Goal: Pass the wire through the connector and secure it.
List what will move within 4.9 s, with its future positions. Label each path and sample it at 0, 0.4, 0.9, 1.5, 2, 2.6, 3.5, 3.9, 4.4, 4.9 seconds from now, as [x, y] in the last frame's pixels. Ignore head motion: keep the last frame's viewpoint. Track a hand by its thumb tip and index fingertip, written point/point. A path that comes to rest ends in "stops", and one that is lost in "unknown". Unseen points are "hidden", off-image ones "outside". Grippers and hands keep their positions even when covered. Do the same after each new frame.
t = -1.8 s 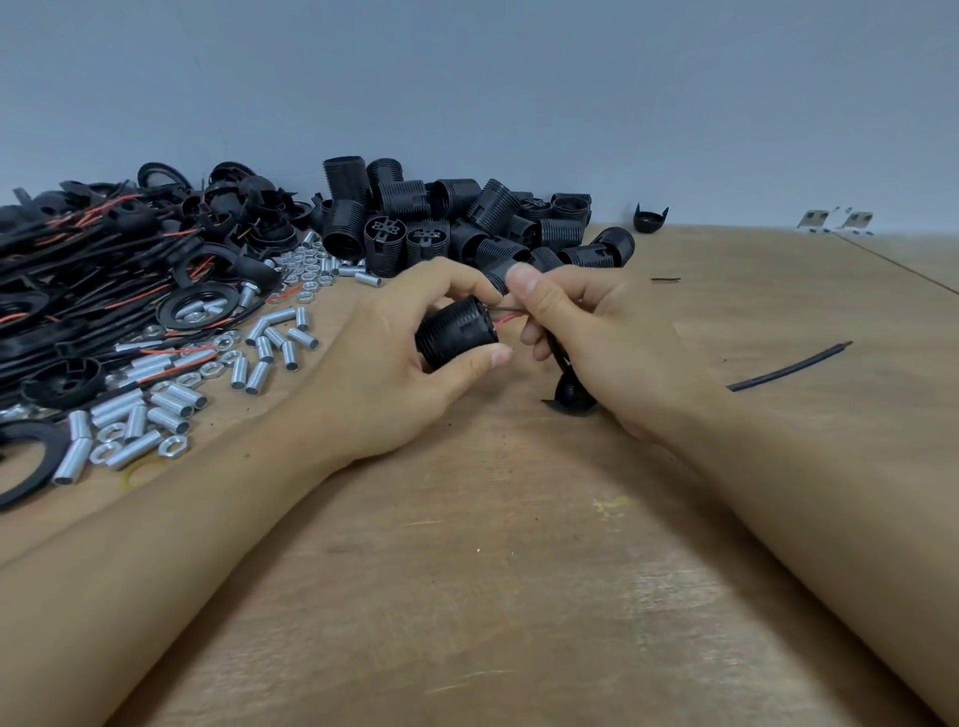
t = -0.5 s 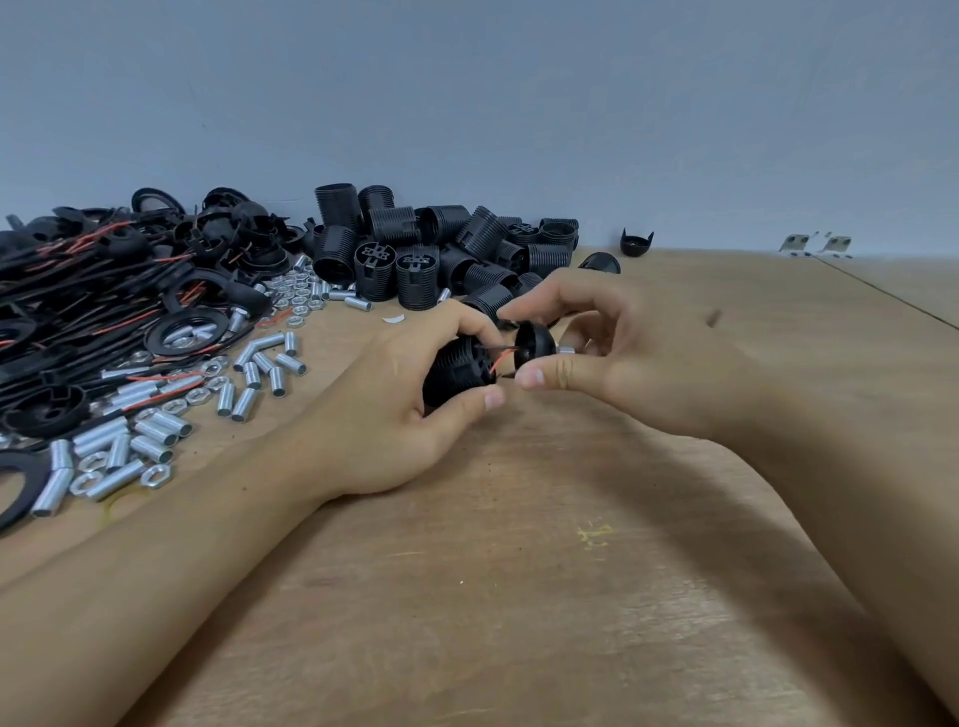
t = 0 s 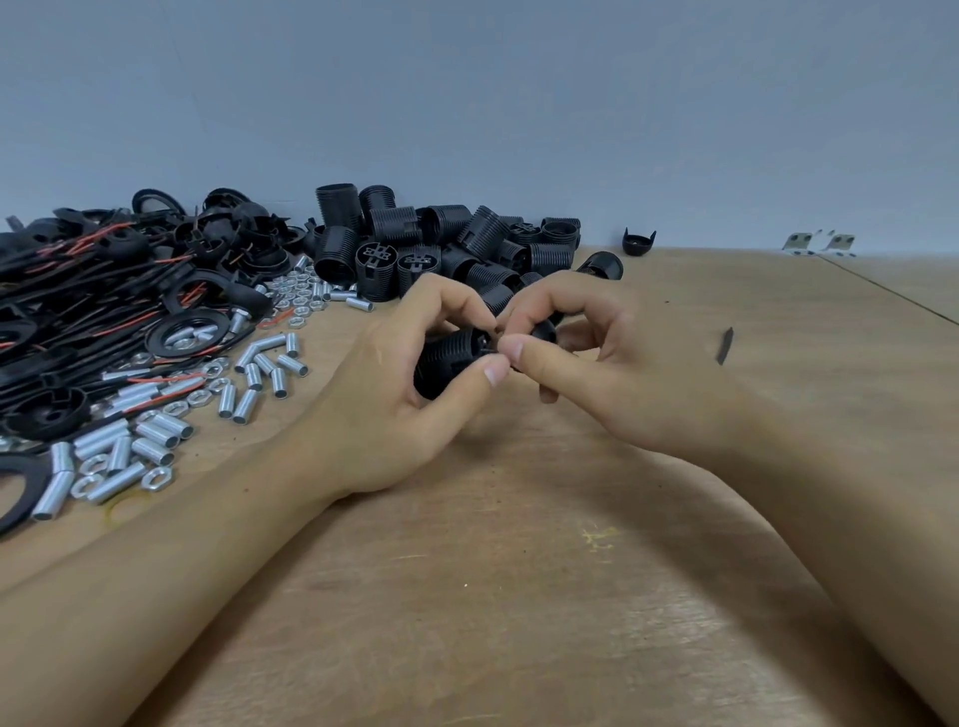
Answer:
black threaded socket body: [451, 361] [442, 354] [442, 357] [455, 357] [463, 370] [461, 371] [466, 375] [462, 374] [437, 366] [423, 359]
black socket cap with metal stem: [539, 334] [531, 350] [558, 369] [569, 352] [565, 356] [563, 360] [546, 367] [526, 384] [519, 358] [540, 356]
black cable with red and black wires: [724, 349] [728, 357] [722, 361] [713, 358] [709, 359] [707, 360] [702, 367] [737, 369] stops
left hand: [499, 356]/[493, 325] [478, 332]/[477, 341] [469, 320]/[476, 336] [432, 297]/[467, 301] [441, 308]/[475, 312] [443, 304]/[474, 306] [446, 305]/[477, 306] [439, 306]/[469, 303] [492, 328]/[484, 346] [469, 326]/[462, 346]
right hand: [502, 338]/[509, 346] [514, 354]/[498, 343] [495, 335]/[500, 355] [494, 352]/[507, 370] [492, 348]/[492, 362] [493, 369]/[492, 388] [478, 364]/[483, 381] [515, 415]/[496, 357] [476, 378]/[485, 292] [515, 375]/[494, 285]

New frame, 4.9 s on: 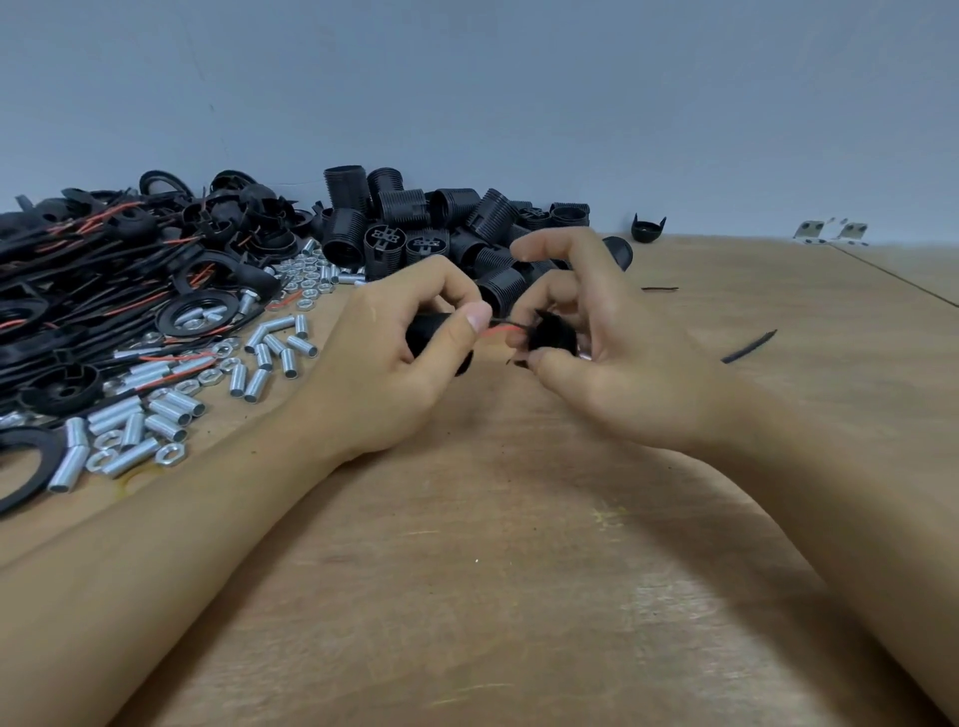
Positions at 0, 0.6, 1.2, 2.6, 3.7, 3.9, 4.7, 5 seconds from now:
black threaded socket body: [435, 339] [450, 338] [453, 339] [456, 331] [470, 352] [474, 355] [454, 358] [449, 349]
black socket cap with metal stem: [551, 337] [578, 362] [564, 356] [546, 344] [523, 375] [517, 392] [526, 364] [545, 351]
black cable with red and black wires: [748, 348] [712, 333] [698, 337] [692, 344] [710, 351] [718, 350] [741, 354] [733, 355]
left hand: [481, 306]/[474, 326] [439, 253]/[473, 302] [427, 241]/[466, 295] [424, 239]/[459, 285] [464, 263]/[478, 298] [472, 266]/[485, 302] [500, 350]/[497, 353] [492, 331]/[488, 341]
right hand: [526, 356]/[506, 266] [497, 332]/[482, 337] [480, 348]/[490, 359] [479, 331]/[473, 361] [484, 389]/[487, 349] [511, 414]/[487, 344] [509, 390]/[498, 312] [505, 366]/[498, 338]

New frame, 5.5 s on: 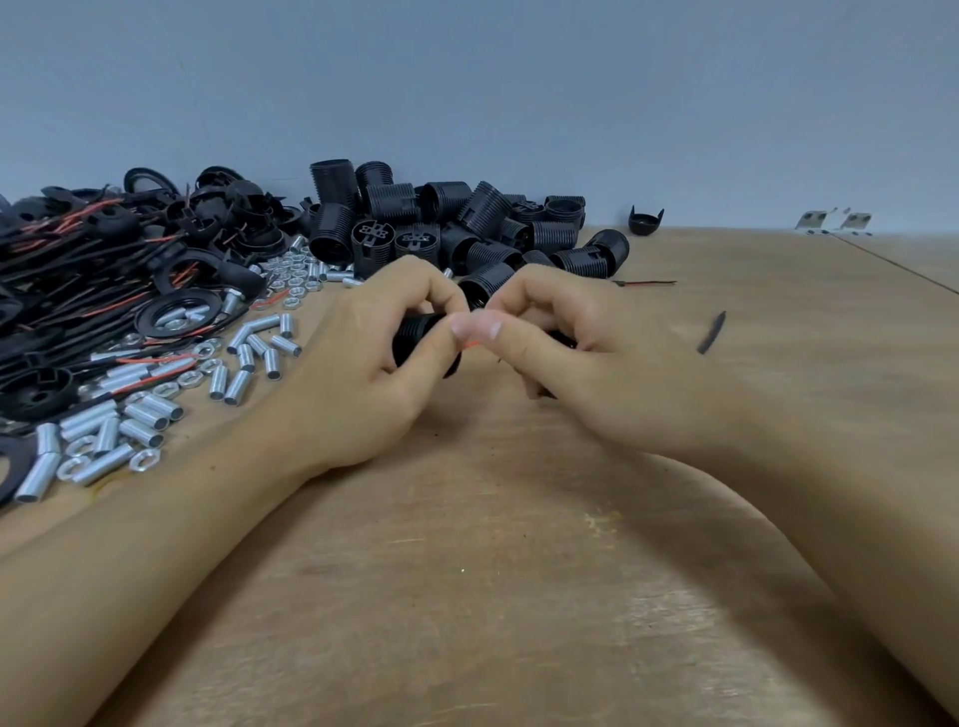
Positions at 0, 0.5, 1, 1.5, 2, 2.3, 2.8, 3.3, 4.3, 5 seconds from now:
black threaded socket body: [423, 340] [442, 332] [456, 352] [458, 349] [455, 351] [461, 352] [449, 343] [438, 337] [453, 336] [442, 360]
black socket cap with metal stem: [557, 348] [558, 335] [542, 387] [532, 339] [515, 353] [525, 329] [515, 341] [508, 332] [499, 331] [482, 362]
black cable with red and black wires: [710, 334] [701, 328] [713, 334] [690, 343] [721, 342] [738, 349] [687, 310] [700, 307] [708, 322] [694, 336]
left hand: [474, 317]/[466, 329] [418, 241]/[456, 289] [447, 267]/[476, 310] [436, 251]/[471, 284] [443, 334]/[484, 289] [454, 324]/[486, 293] [442, 316]/[469, 292] [432, 308]/[456, 287] [448, 288]/[458, 283] [393, 241]/[453, 255]
right hand: [464, 327]/[483, 342] [468, 314]/[461, 343] [474, 336]/[494, 373] [464, 322]/[482, 364] [479, 322]/[482, 320] [492, 355]/[494, 320] [498, 382]/[472, 307] [497, 372]/[479, 313] [460, 362]/[468, 310] [460, 396]/[426, 304]

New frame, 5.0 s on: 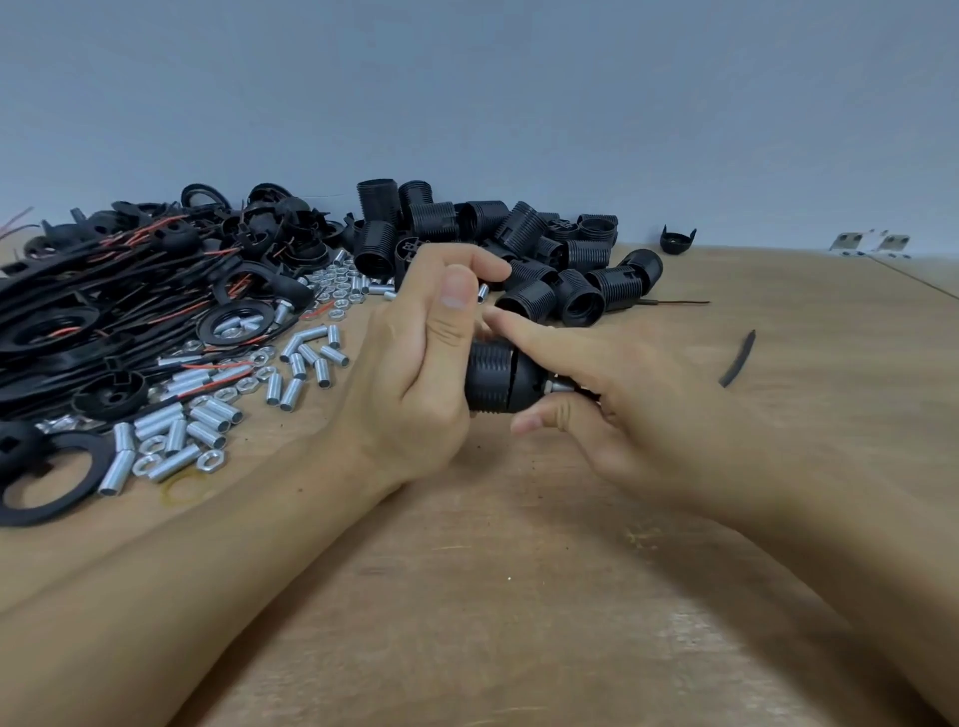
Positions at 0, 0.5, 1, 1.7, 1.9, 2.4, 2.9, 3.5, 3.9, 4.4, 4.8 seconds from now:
black threaded socket body: [490, 376] [489, 347] [512, 363] [511, 366] [511, 367] [512, 365] [522, 345] [528, 344] [536, 349] [549, 351] [550, 346]
black socket cap with metal stem: [529, 379] [538, 362] [560, 373] [561, 376] [561, 377] [561, 373] [567, 363] [576, 358] [581, 358] [596, 358] [593, 358]
black cable with red and black wires: [739, 361] [736, 368] [765, 362] [784, 363] [787, 369] [805, 361] [828, 369] [819, 388] [840, 390] [895, 433] [893, 410]
black threaded shade ring: hidden hidden hidden hidden hidden hidden hidden [490, 336] [494, 345] [517, 349] [518, 340]
left hand: [454, 265]/[502, 277] [463, 265]/[461, 329] [293, 301]/[276, 296] [195, 300]/[186, 284] [208, 308]/[168, 295] [236, 304]/[168, 320] [248, 174]/[230, 113] [493, 305]/[524, 274] [483, 317]/[526, 313] [512, 328]/[532, 308] [503, 328]/[528, 276]
right hand: [505, 411]/[475, 322] [481, 385]/[494, 339] [515, 397]/[516, 349] [509, 403]/[515, 353] [511, 405]/[514, 354] [509, 401]/[512, 352] [511, 375]/[523, 340] [527, 389]/[554, 337] [529, 387]/[547, 330] [547, 388]/[561, 326] [539, 383]/[558, 327]

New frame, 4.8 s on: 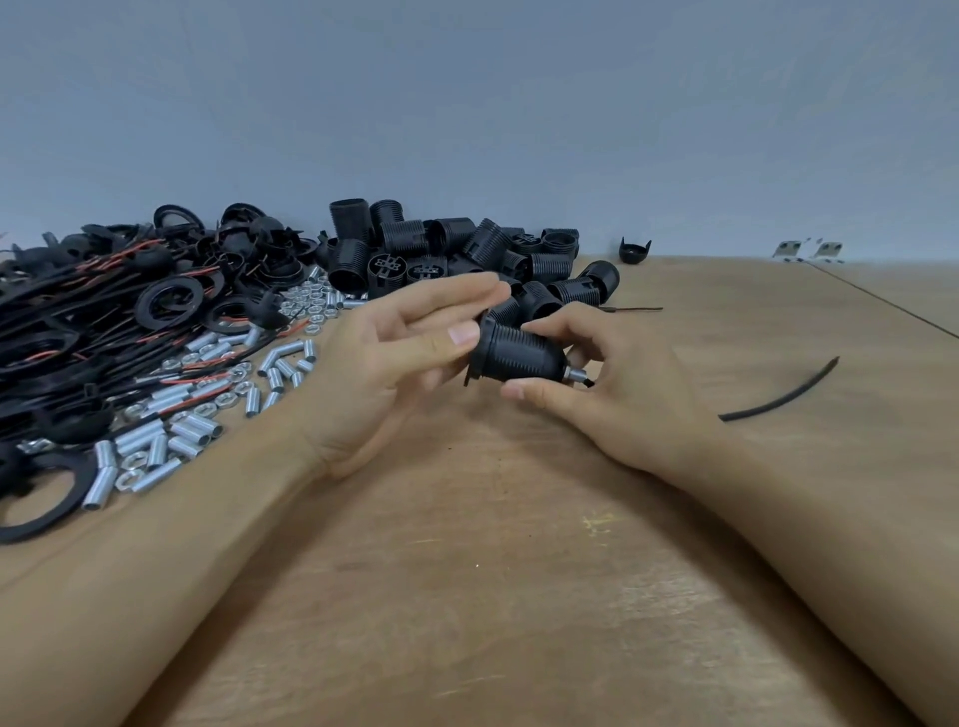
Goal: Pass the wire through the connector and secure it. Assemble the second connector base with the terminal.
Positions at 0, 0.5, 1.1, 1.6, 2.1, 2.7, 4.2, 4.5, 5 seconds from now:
black threaded socket body: [512, 354] [513, 349] [520, 349] [519, 351] [709, 298] hidden [707, 306] stops
black socket cap with metal stem: [551, 363] [552, 359] [554, 357] [553, 358] hidden hidden [720, 324] stops
black cable with red and black wires: [779, 399] [775, 402] [779, 404] [780, 400] [797, 423] [818, 451] stops
black threaded shade ring: [479, 349] [479, 344] [491, 347] [492, 349] [698, 293] stops
silver threaded tube: hidden hidden hidden hidden hidden hidden [510, 304] [492, 330] [479, 335]
small silver nut: hidden hidden hidden hidden hidden hidden [480, 312] [482, 328] [473, 335]
left hand: [468, 338]/[490, 290] [441, 297]/[462, 272] [410, 278]/[455, 279] [470, 329]/[486, 306] [440, 342]/[460, 332] [254, 319]/[226, 297] [479, 319]/[479, 312] [472, 325]/[483, 319] [466, 327]/[477, 320]
right hand: [503, 387]/[519, 336] [507, 381]/[523, 335] [506, 381]/[516, 336] [505, 379]/[515, 332] [715, 331]/[734, 290] [627, 316]/[628, 280] [515, 315]/[518, 286] [501, 334]/[505, 318] [501, 334]/[488, 331]

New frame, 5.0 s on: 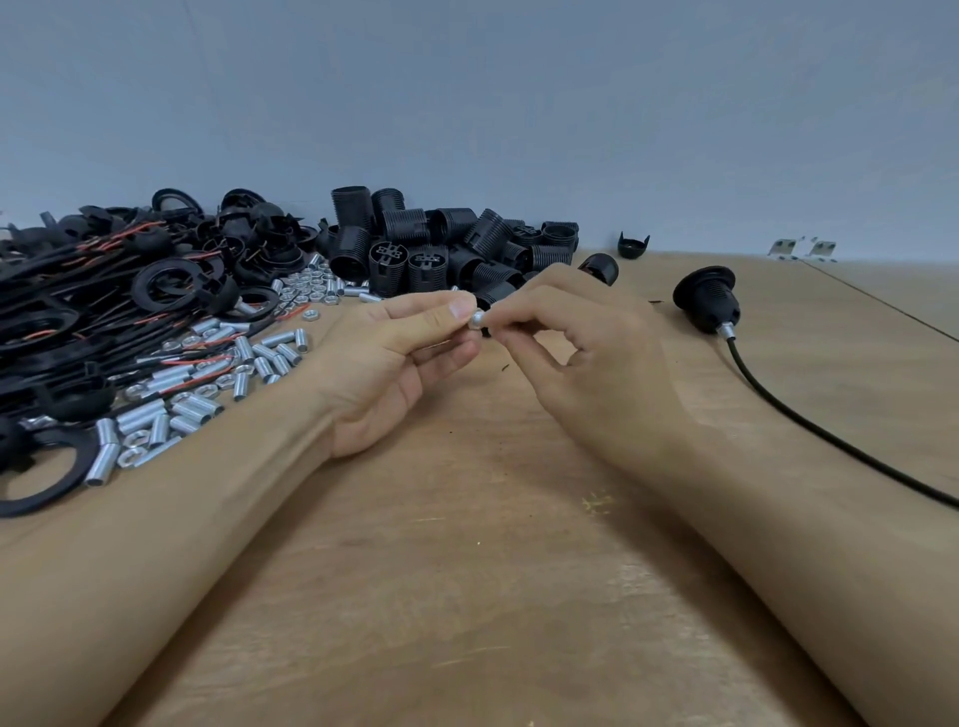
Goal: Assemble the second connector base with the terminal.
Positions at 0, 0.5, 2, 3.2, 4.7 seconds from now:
silver threaded tube: [481, 319] [508, 311] [490, 325] [511, 316] [522, 316]
small silver nut: [475, 319] [499, 313] [491, 325] [513, 316] [523, 316]
left hand: [469, 311]/[479, 305] [447, 351]/[478, 276] [388, 309]/[397, 303] [284, 272]/[301, 257] [249, 299]/[246, 259]
right hand: [503, 319]/[490, 316] [522, 292]/[538, 264] [503, 325]/[503, 319] [522, 306]/[526, 305] [531, 307]/[536, 306]

